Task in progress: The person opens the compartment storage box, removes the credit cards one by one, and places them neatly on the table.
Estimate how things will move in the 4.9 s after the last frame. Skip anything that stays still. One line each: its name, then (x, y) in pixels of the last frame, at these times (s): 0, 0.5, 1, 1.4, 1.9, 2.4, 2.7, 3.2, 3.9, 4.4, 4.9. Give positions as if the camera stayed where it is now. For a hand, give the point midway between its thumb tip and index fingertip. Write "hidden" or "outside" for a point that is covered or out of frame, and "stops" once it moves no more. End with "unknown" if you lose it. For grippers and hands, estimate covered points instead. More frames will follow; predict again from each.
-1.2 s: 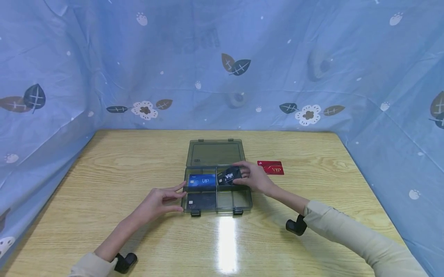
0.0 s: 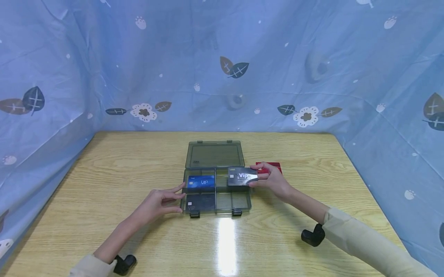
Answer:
dark navy card with white Vip lettering: (243, 176) (253, 180) (263, 183) (275, 185) (281, 191) (279, 190) (277, 188) (275, 187) stops
right hand: (251, 176) (260, 180) (271, 183) (283, 186) (290, 192) (287, 190) (285, 188) (283, 188) stops

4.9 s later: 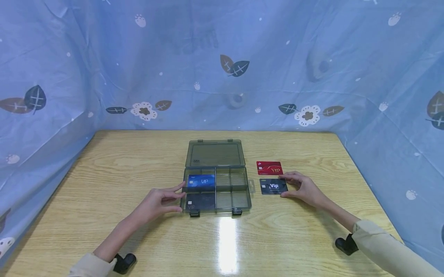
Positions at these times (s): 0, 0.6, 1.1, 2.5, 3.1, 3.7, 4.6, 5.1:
right hand: (281, 187) (285, 179) (262, 181) (206, 202) (204, 201) (196, 196) (205, 196) (210, 193)

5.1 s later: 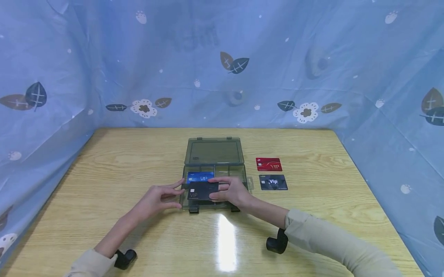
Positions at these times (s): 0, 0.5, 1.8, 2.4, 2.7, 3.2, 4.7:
plain black VIP card: (203, 191) (215, 187) (275, 203) (285, 206) (285, 205) (283, 204) (280, 203)
right hand: (210, 189) (221, 185) (281, 200) (293, 206) (294, 205) (290, 205) (286, 203)

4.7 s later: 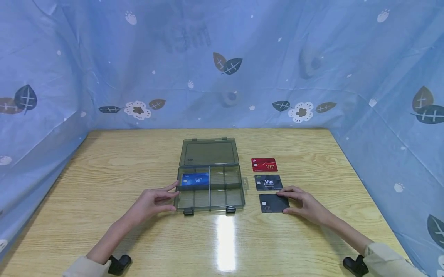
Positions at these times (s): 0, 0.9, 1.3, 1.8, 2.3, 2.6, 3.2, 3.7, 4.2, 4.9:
plain black VIP card: (275, 203) (275, 203) (274, 203) (274, 203) (283, 196) stops
right hand: (281, 204) (281, 204) (281, 204) (281, 204) (284, 199) (284, 187) (249, 183) (219, 177) (207, 176) (204, 180)

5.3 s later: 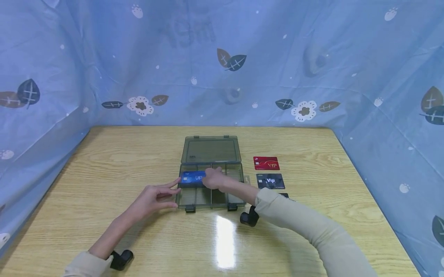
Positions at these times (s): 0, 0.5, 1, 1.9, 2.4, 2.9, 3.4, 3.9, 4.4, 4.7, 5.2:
blue VIP card: (194, 178) (194, 178) (196, 177) (193, 178) (193, 178) (193, 178) (193, 177) (193, 174) (197, 172) (202, 172) (208, 172)
right hand: (205, 180) (205, 174) (200, 177) (203, 175) (206, 176) (202, 177) (203, 175) (197, 170) (203, 169) (208, 170) (215, 171)

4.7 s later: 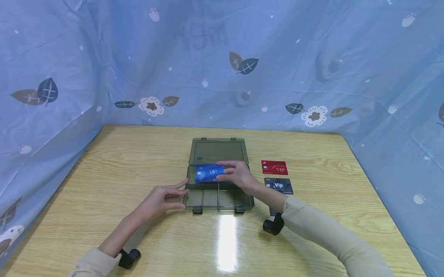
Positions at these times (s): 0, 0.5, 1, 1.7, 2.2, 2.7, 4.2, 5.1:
blue VIP card: (210, 173) (216, 174) (222, 178) (234, 191) (244, 200) (258, 212) (289, 231) (292, 236)
right hand: (216, 172) (223, 173) (230, 177) (244, 189) (255, 197) (268, 211) (299, 229) (302, 236)

